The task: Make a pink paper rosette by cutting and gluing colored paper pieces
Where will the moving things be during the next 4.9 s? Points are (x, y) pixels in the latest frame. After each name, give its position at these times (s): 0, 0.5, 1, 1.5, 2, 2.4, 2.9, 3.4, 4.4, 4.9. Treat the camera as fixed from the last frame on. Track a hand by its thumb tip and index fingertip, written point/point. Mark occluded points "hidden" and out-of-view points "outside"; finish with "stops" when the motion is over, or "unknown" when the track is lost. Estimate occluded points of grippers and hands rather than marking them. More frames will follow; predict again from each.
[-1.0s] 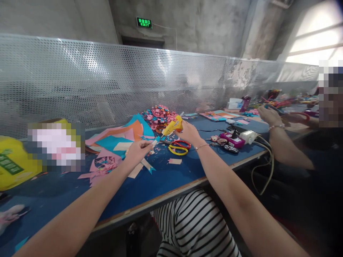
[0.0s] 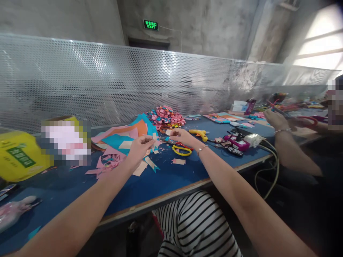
pink, cream and blue paper rosette: (144, 156) (144, 156) (144, 151) (153, 147) (150, 137) (149, 136) (151, 136) (151, 136) (155, 136) (166, 152)
small cream and blue paper ribbon strip: (155, 138) (160, 144) (172, 135) (171, 134) (171, 134) (165, 141) (164, 142) (164, 142) hidden hidden
left hand: (157, 140)/(155, 141) (162, 142)/(157, 142) (143, 142)/(136, 141) (153, 150)/(150, 135) (150, 138)/(143, 129) (151, 137)/(143, 131) (153, 138)/(143, 131) (152, 138)/(140, 131) (152, 136)/(147, 135) (150, 163)/(145, 161)
right hand: (170, 137)/(171, 137) (161, 142)/(163, 143) (170, 137)/(173, 136) (172, 137)/(172, 134) (170, 134)/(170, 134) (166, 144)/(161, 143) (166, 145)/(159, 142) (166, 145)/(159, 142) (161, 142)/(166, 141) (174, 141)/(166, 144)

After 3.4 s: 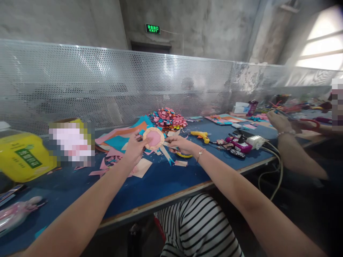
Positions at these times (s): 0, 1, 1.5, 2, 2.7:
pink, cream and blue paper rosette: (154, 138) (157, 138) (169, 154) (169, 152) (154, 136)
left hand: (154, 139)/(143, 133) (154, 138)/(149, 137) (153, 165)/(148, 163) (159, 157)/(156, 158) (155, 137)/(149, 136)
right hand: (168, 147)/(161, 144) (163, 144)/(168, 143) (177, 143)/(168, 146) (176, 144)/(170, 147) (169, 146)/(165, 140)

